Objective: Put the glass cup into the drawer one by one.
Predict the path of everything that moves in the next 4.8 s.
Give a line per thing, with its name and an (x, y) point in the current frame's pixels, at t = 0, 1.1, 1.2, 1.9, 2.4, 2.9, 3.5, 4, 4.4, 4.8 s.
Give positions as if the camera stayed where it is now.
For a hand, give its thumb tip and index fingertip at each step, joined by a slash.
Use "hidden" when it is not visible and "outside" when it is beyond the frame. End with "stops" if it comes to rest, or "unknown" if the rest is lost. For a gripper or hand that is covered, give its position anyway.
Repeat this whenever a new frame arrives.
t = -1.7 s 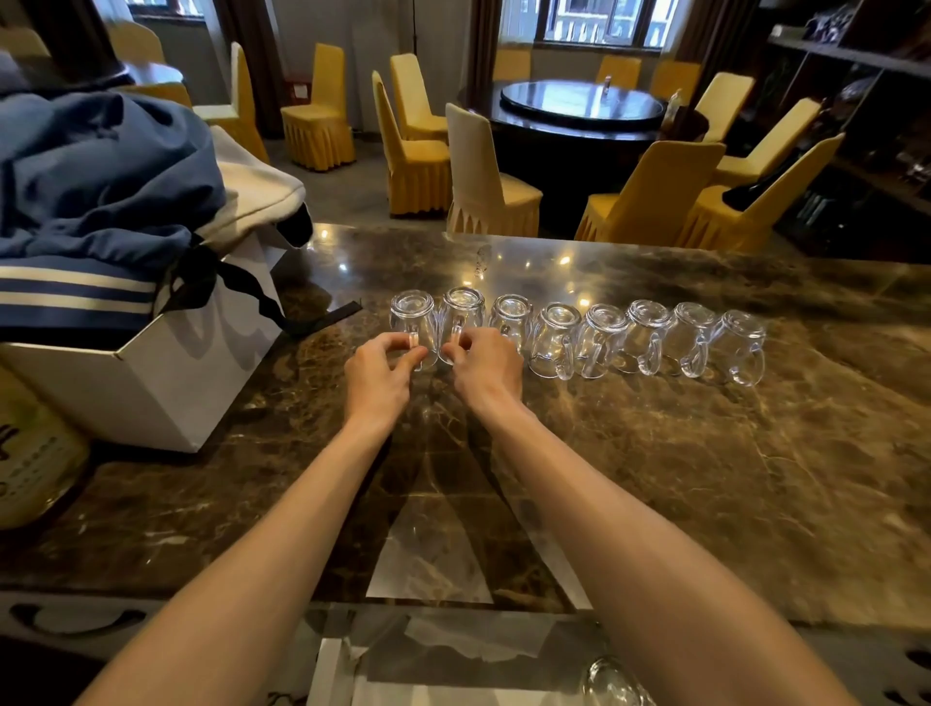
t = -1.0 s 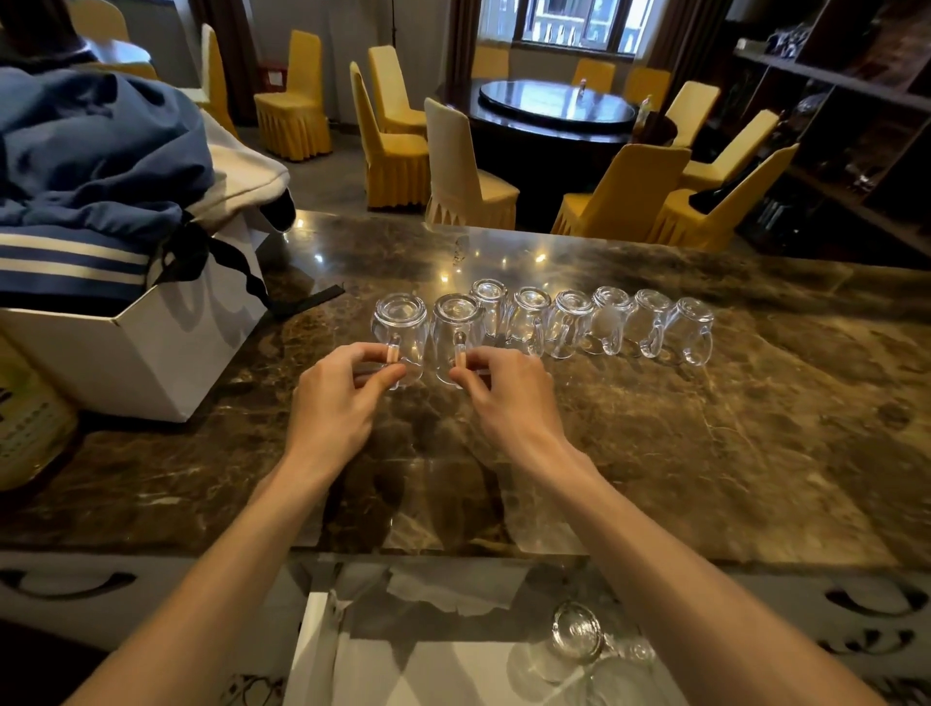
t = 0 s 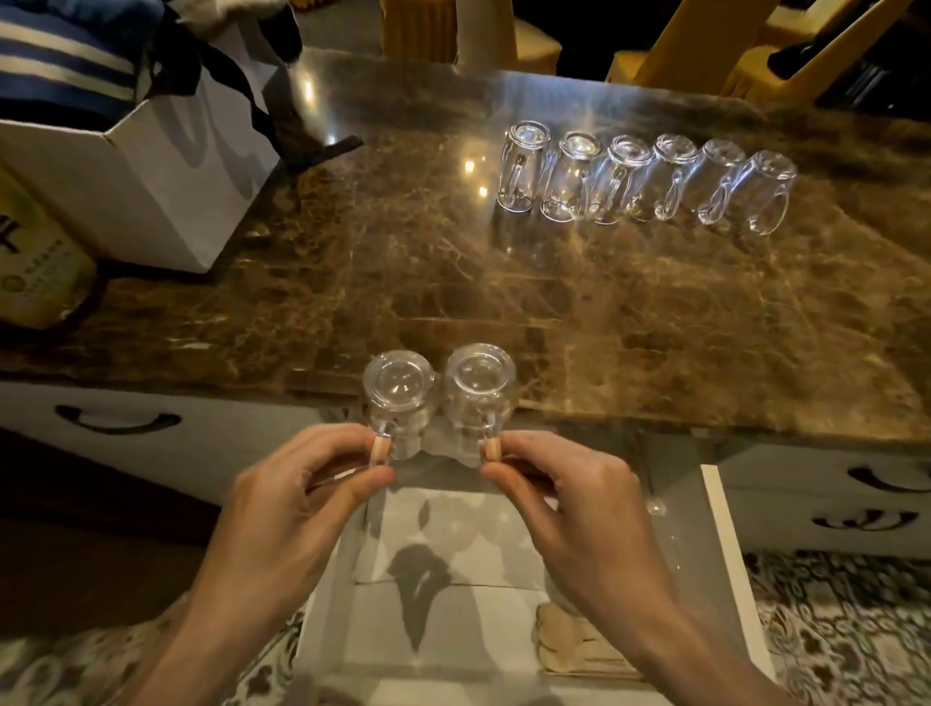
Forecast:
small clear glass cup with handle: (399, 400) (437, 481) (433, 477) (402, 459) (400, 457) stops
small clear glass cup with handle: (479, 396) (484, 468) (481, 467) (449, 464) stops
left hand: (392, 482)/(399, 449) (439, 528)/(434, 521) (438, 523)/(433, 517) (416, 484)/(411, 480) (413, 484)/(411, 483) (440, 493)/(420, 465) (506, 418)/(503, 393) (498, 210)/(501, 202) (514, 186)/(504, 172) (525, 191)/(517, 180)
right hand: (482, 469)/(482, 460) (474, 507)/(475, 515) (472, 507)/(472, 515) (442, 499)/(442, 510) (437, 498)/(437, 502) (438, 516)/(441, 505) (504, 386)/(495, 383) (569, 236)/(568, 227) (576, 202)/(593, 184) (568, 196)/(575, 196)

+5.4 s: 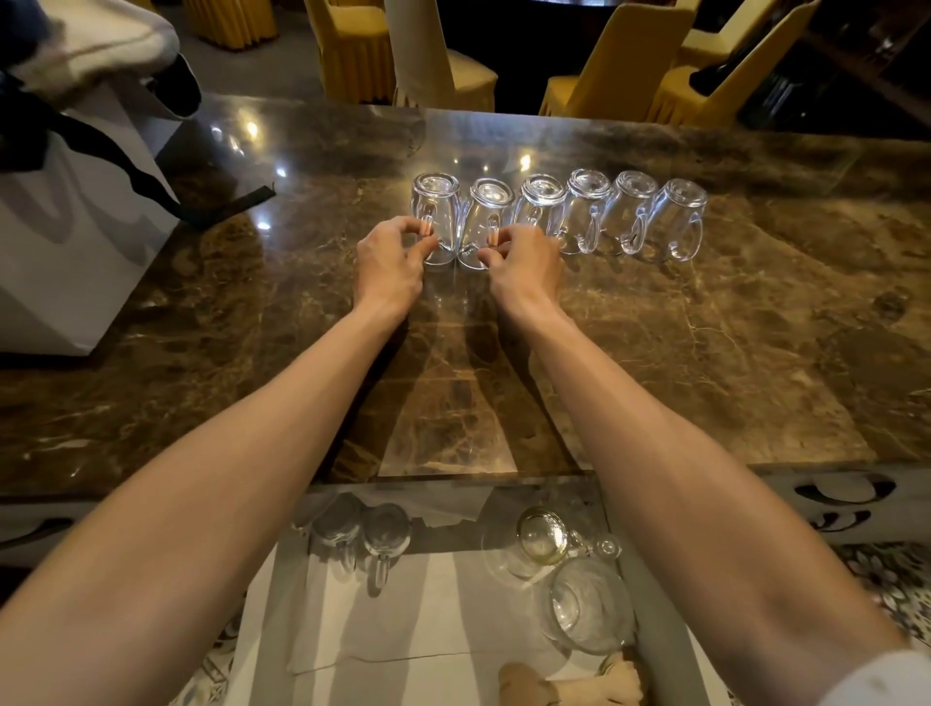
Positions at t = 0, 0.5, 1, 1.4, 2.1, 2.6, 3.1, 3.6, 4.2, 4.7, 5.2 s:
small clear glass cup with handle: (435, 217) (433, 225) (421, 233) (410, 297) (398, 549) (410, 605) (423, 563) (435, 534) (441, 529) stops
small clear glass cup with handle: (484, 223) (490, 225) (494, 233) (496, 298) (487, 548) (476, 604) (483, 561) (491, 526) (491, 509) stops
left hand: (432, 237)/(431, 229) (431, 253)/(432, 251) (413, 269)/(414, 251) (396, 360)/(394, 320) (374, 669)/(389, 612) (393, 674)/(401, 651) (418, 613)/(421, 599) (434, 586)/(428, 560) (447, 584)/(451, 561) (443, 580)/(450, 567) (460, 598)/(443, 549)
right hand: (482, 248)/(486, 252) (489, 256)/(494, 256) (490, 280)/(497, 265) (496, 361)/(499, 350) (481, 640)/(484, 630) (472, 665)/(473, 655) (472, 604)/(477, 591) (475, 567)/(477, 563) (480, 559)/(475, 543) (478, 542)/(476, 536) (466, 566)/(466, 535)

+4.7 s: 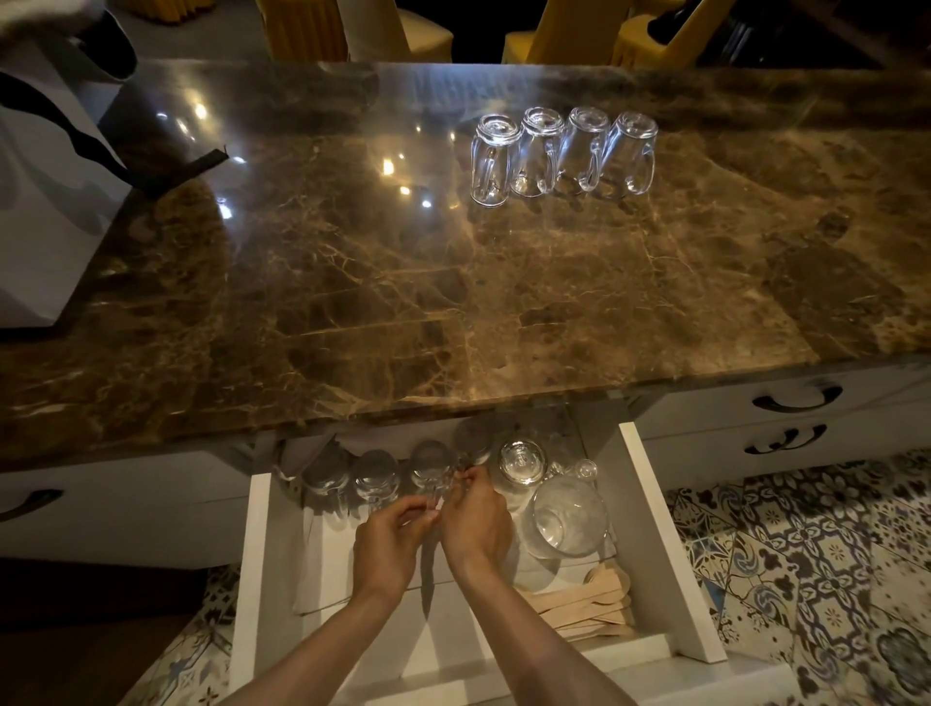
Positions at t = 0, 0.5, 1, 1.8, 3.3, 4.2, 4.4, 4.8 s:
small clear glass cup with handle: (493, 160) (493, 160) (493, 160) (493, 160) (490, 156) (390, 173) (336, 222) (237, 357)
small clear glass cup with handle: (538, 151) (538, 151) (538, 151) (538, 151) (537, 154) (468, 171) (426, 213) (354, 333)
left hand: (434, 514)/(439, 502) (450, 526)/(432, 487) (479, 446)/(484, 416) (476, 178)/(476, 163) (486, 191)/(477, 169) (376, 232)/(366, 190) (325, 287)/(316, 243) (250, 438)/(240, 384)
right hand: (464, 476)/(462, 473) (454, 498)/(453, 472) (477, 426)/(458, 426) (572, 177)/(573, 169) (541, 176)/(537, 186) (477, 218)/(476, 208) (441, 262)/(440, 247) (390, 389)/(388, 374)

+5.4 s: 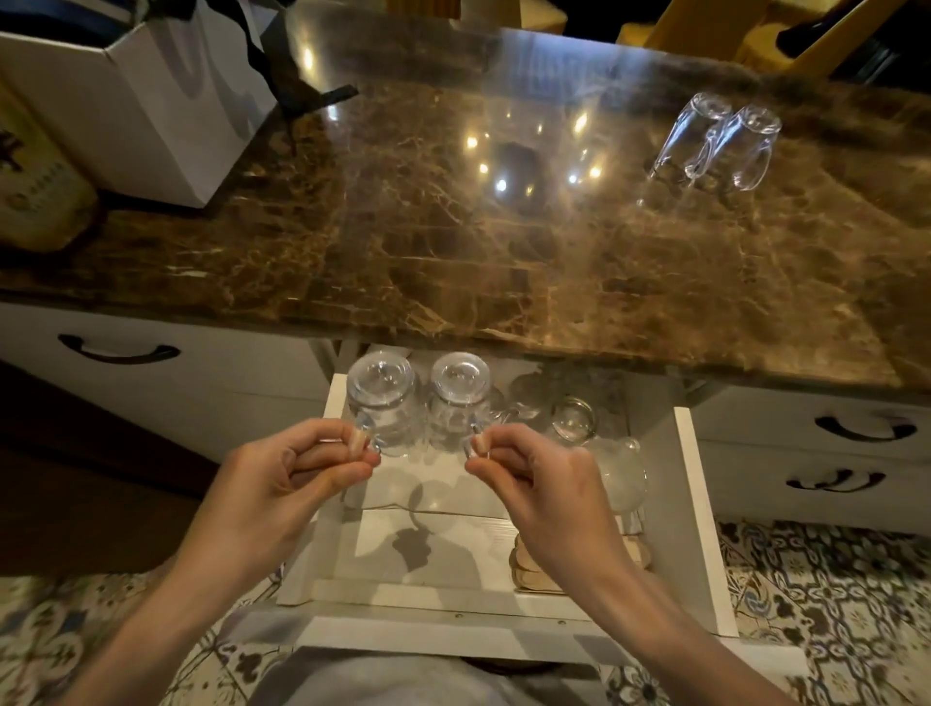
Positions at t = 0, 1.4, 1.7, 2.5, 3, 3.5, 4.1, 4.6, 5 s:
small clear glass cup with handle: (384, 399) (402, 444) (398, 442) (406, 443) stops
small clear glass cup with handle: (458, 397) (456, 439) stops
left hand: (369, 484)/(374, 443) (405, 495)/(402, 483) (405, 481)/(398, 475) (425, 485)/(411, 463) (570, 303)/(578, 293) (684, 153)/(687, 137) (740, 146)/(713, 131) (726, 152)/(716, 142) (732, 148)/(712, 143)
right hand: (467, 462)/(471, 450) (432, 489)/(444, 485) (438, 491)/(445, 491) (438, 494)/(456, 476) (558, 357)/(547, 346) (720, 210)/(725, 198) (779, 161)/(793, 150) (753, 165)/(754, 165) (747, 166)/(750, 161)

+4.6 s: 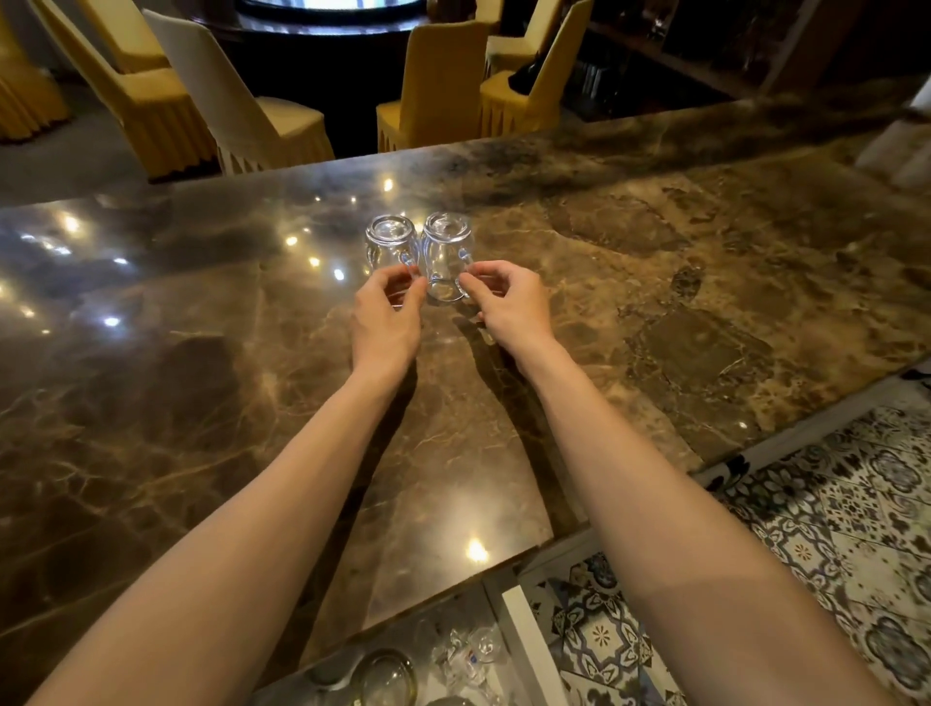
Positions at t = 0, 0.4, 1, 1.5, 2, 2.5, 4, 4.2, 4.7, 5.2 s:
small clear glass cup with handle: (391, 250) (391, 249) (392, 249) (378, 245) (322, 265) (200, 394) outside outside outside outside
small clear glass cup with handle: (447, 255) (448, 252) (447, 251) (436, 250) (396, 263) (310, 381) outside outside outside outside
left hand: (425, 275)/(414, 263) (429, 268)/(412, 265) (422, 276)/(409, 270) (405, 282)/(390, 273) (350, 323)/(332, 307) (218, 492)/(205, 459) outside outside outside outside
right hand: (462, 275)/(467, 269) (458, 276)/(461, 267) (451, 278)/(456, 271) (439, 282)/(443, 274) (398, 311)/(403, 297) (313, 449)/(323, 425) outside outside outside outside

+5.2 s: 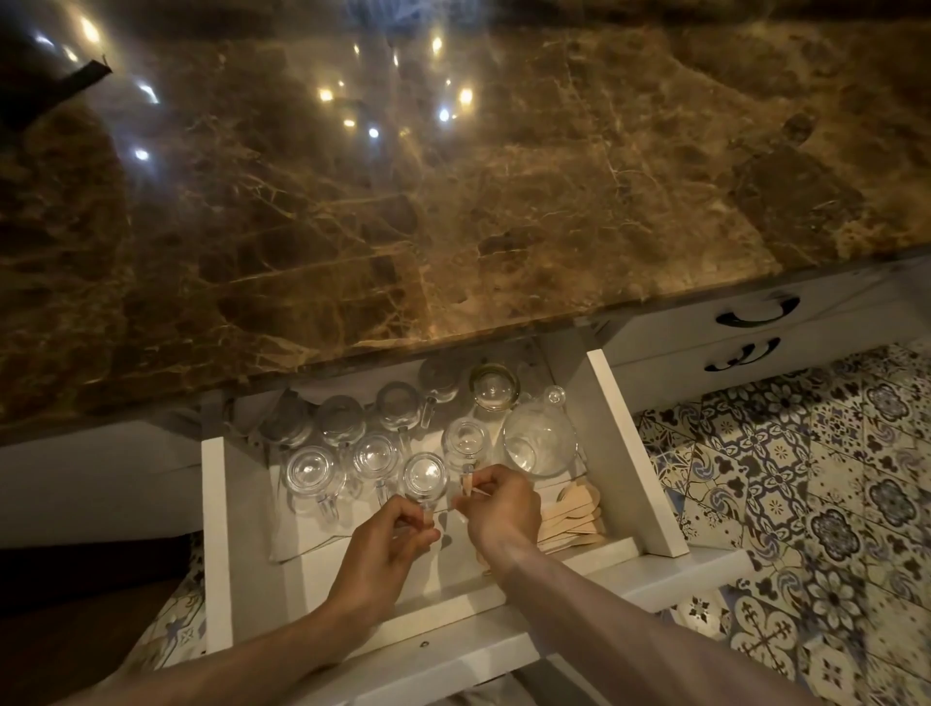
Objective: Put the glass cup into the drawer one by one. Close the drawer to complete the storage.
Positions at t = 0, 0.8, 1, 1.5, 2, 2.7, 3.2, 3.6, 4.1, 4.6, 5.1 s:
white drawer with black handle: (428, 498) (428, 498) (428, 498) (428, 498) (428, 498) (428, 498) (429, 451) (432, 452) (435, 431) (441, 412) (438, 400)
left hand: (435, 529)/(427, 527) (428, 529)/(424, 508) (398, 446)/(409, 422) (341, 277)/(306, 233) (331, 280)/(307, 238) (323, 288)/(304, 244) (322, 281)/(304, 244) (321, 280)/(302, 243) (322, 275)/(301, 238) (321, 270)/(302, 233) (319, 265)/(303, 232)
right hand: (462, 495)/(464, 484) (447, 500)/(445, 492) (445, 497)/(450, 493) (428, 492)/(412, 489) (519, 654)/(488, 684) (522, 652)/(503, 666) (508, 645)/(503, 647) (451, 643)/(470, 633) (511, 621)/(494, 576) (483, 491)/(457, 485) (463, 437)/(449, 438)

